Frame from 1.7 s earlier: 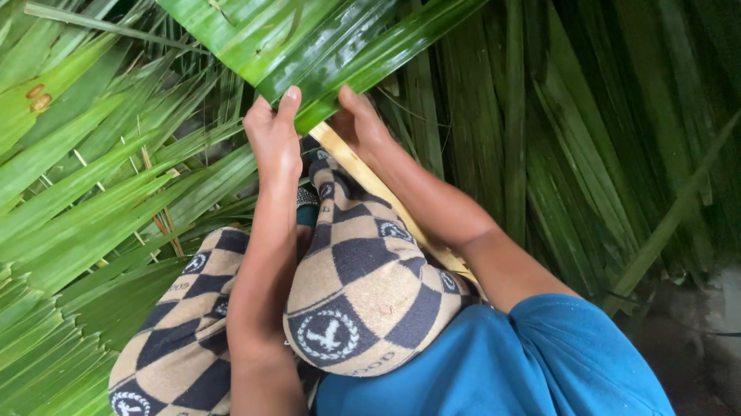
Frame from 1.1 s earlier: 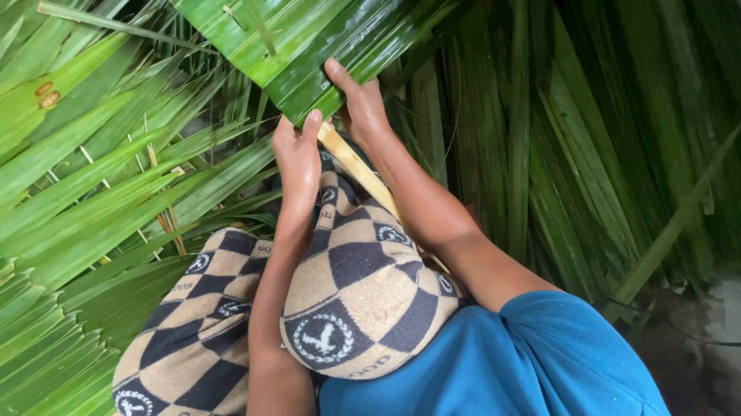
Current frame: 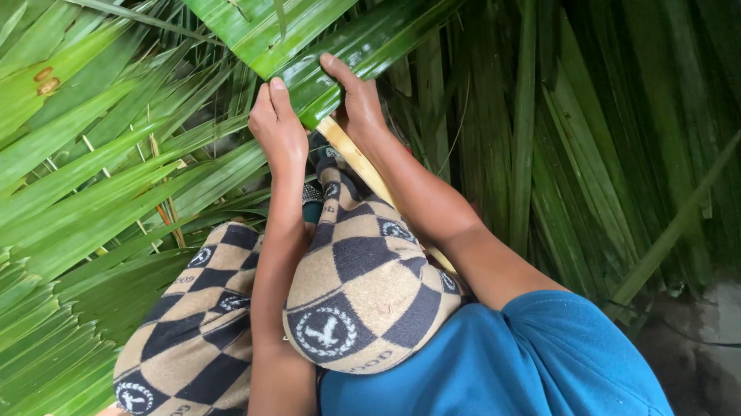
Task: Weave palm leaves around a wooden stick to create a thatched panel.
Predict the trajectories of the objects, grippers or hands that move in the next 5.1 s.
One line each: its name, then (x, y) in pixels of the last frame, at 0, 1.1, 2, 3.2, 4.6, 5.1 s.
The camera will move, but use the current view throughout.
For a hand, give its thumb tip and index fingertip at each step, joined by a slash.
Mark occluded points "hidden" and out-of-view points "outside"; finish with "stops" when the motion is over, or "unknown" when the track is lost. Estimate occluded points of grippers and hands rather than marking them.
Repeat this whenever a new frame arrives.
palm leaf panel on a wooden stick: (310, 44) (288, 19) (314, 66) (304, 62) (301, 28) (305, 26)
left hand: (273, 86)/(291, 110) (274, 87)/(298, 91) (341, 149)/(359, 142) (305, 128)/(314, 144) (178, 75)/(166, 71) (280, 68)/(291, 59)
right hand: (323, 61)/(323, 55) (303, 26)/(308, 22) (329, 106)/(342, 101) (328, 84)/(332, 68) (334, 43)/(332, 39) (335, 40)/(337, 33)

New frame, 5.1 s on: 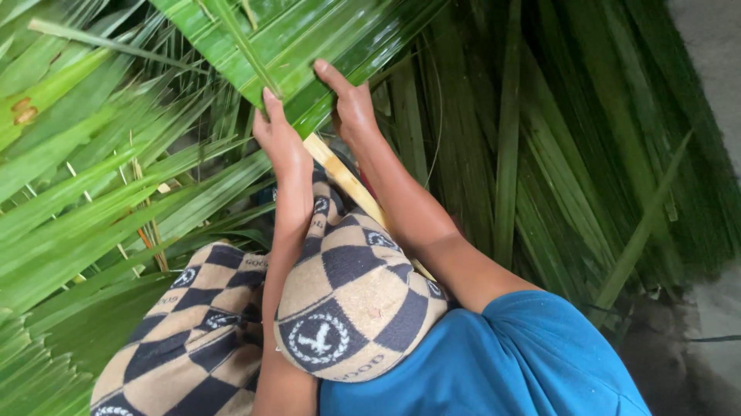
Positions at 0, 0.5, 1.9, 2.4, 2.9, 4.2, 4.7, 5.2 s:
palm leaf panel on a wooden stick: (289, 55) (278, 48) (268, 36) (275, 34) (256, 41) (264, 51) (262, 49) (270, 43)
thin palm leaf stitching strip: (241, 44) (241, 44) (241, 44) (264, 55) (293, 69) (346, 100) (364, 108) (417, 78)
left hand: (266, 93)/(277, 85) (263, 99)/(266, 92) (227, 119)/(241, 110) unknown

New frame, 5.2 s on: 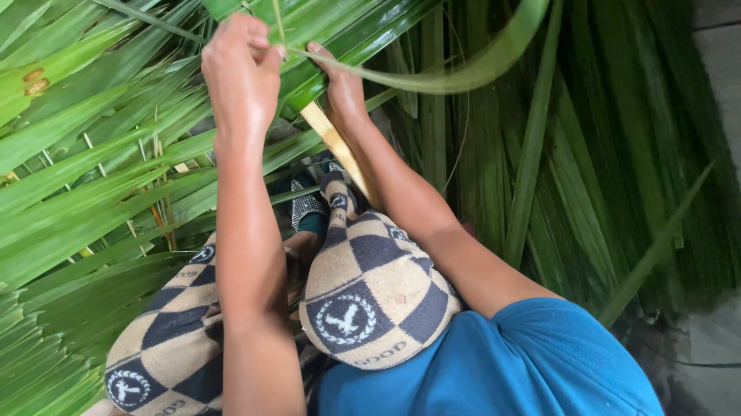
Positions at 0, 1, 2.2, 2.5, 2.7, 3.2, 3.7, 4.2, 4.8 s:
palm leaf panel on a wooden stick: (307, 30) (305, 38) (304, 46) stops
thin palm leaf stitching strip: (452, 79) (429, 75) (417, 71) (420, 73) (378, 66) (381, 79) (408, 80) (393, 73) (368, 90)
left hand: (283, 50)/(274, 43) (286, 106)/(285, 98) (296, 87)/(288, 92) (298, 79)/(297, 86) (294, 84)/(292, 85) (305, 89)/(300, 90) (304, 89)/(297, 93) (301, 85)/(304, 84) (308, 85)/(311, 88)
right hand: (310, 51)/(308, 41) (314, 49)/(312, 41) (313, 60)/(311, 52) (315, 61)/(312, 50) (315, 60)/(313, 56) (314, 60)/(315, 60) (311, 62)/(310, 59) (312, 65)/(329, 70) (310, 65)/(312, 58)

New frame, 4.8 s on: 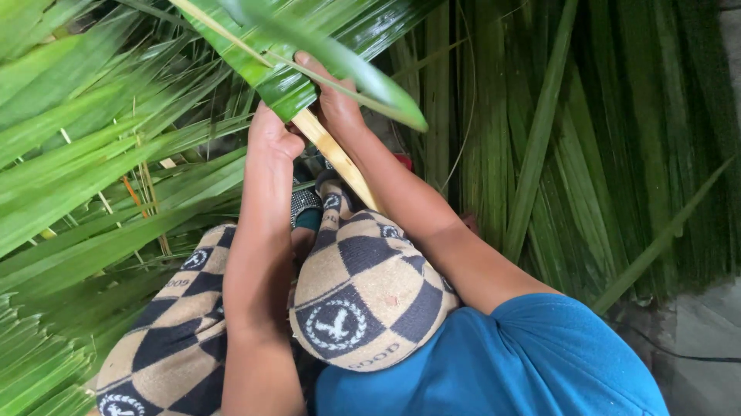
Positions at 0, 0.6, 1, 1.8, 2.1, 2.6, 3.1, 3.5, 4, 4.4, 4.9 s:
palm leaf panel on a wooden stick: (292, 40) (294, 44) (294, 41) (297, 44) (297, 46) (296, 41) (294, 41) (295, 44) (294, 39) outside (292, 20)
thin palm leaf stitching strip: (365, 81) (343, 75) (279, 88) (174, 138) (207, 87) (257, 53) (394, 27) (420, 79) (390, 60) outside (346, 19)
left hand: (299, 80)/(303, 82) (290, 85)/(292, 84) (287, 87)/(294, 90) (275, 84)/(289, 78) (278, 92)/(284, 88) (291, 90)/(290, 72) (286, 117)/(291, 104) (288, 119)/(292, 111) (296, 122)/(292, 124) (299, 132)/(298, 131) (277, 91)/(280, 84)
right hand: (301, 59)/(302, 50) (300, 61)/(296, 57) (303, 65)/(302, 51) (301, 59)/(301, 52) (304, 60)/(348, 71) (313, 65)/(310, 59) (306, 69)/(302, 58) (302, 63)/(317, 53) (298, 49)/(299, 42) (298, 50)/(316, 34) (299, 55)/(317, 33)

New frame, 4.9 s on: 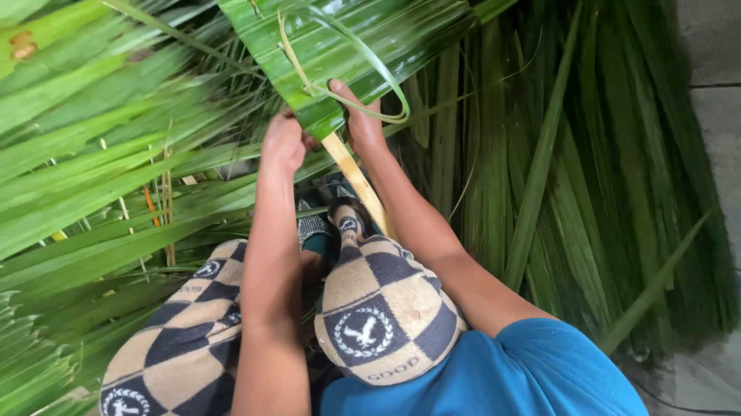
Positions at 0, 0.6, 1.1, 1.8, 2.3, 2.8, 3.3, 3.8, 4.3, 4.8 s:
thin palm leaf stitching strip: (373, 60) (353, 69) (364, 75) (333, 99) (344, 86) (348, 100) (339, 95) (328, 111) (314, 110) (314, 107)
left hand: (305, 115)/(309, 109) (309, 113)/(310, 97) (316, 109)/(312, 102) (321, 114)/(318, 109) (324, 109)/(321, 100) (328, 105)/(330, 97) (329, 100)/(333, 96) (327, 101)/(327, 99) (333, 110)/(328, 113) (326, 114)/(321, 116)
right hand: (333, 83)/(348, 68) (332, 78)/(334, 75) (332, 79)/(341, 69) (336, 82)/(341, 73) (333, 84)/(333, 82) (336, 77)/(338, 69) (336, 76)/(354, 76) (337, 72)/(348, 68) (335, 73)/(341, 73) (333, 75)/(339, 79)

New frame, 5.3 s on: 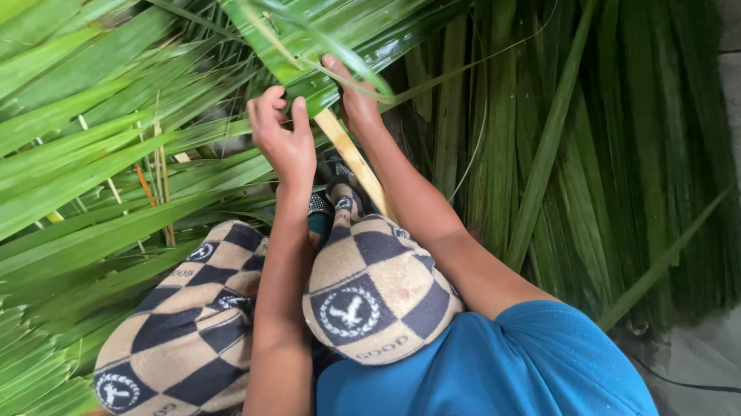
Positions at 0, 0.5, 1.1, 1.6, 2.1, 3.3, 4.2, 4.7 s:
palm leaf panel on a wooden stick: (324, 40) (330, 31) (332, 24) (339, 14) (338, 19) (340, 32) (332, 39) (337, 30)
thin palm leaf stitching strip: (324, 44) (313, 31) (381, 21) (458, 175) (340, 30) (298, 87) (240, 215) (351, 178)
left hand: (289, 98)/(281, 95) (318, 82)/(318, 91) (361, 102)/(363, 102) (433, 255)/(429, 272) (361, 105)/(361, 110) (357, 125)/(357, 110) (353, 246)/(375, 244) (380, 202)/(326, 101)
right hand: (327, 60)/(331, 52) (331, 61)/(335, 55) (346, 42)/(356, 33) (359, 37)/(365, 19) (354, 54)/(363, 56) (338, 55)/(338, 73) (340, 51)/(372, 51) (357, 45)/(346, 34)

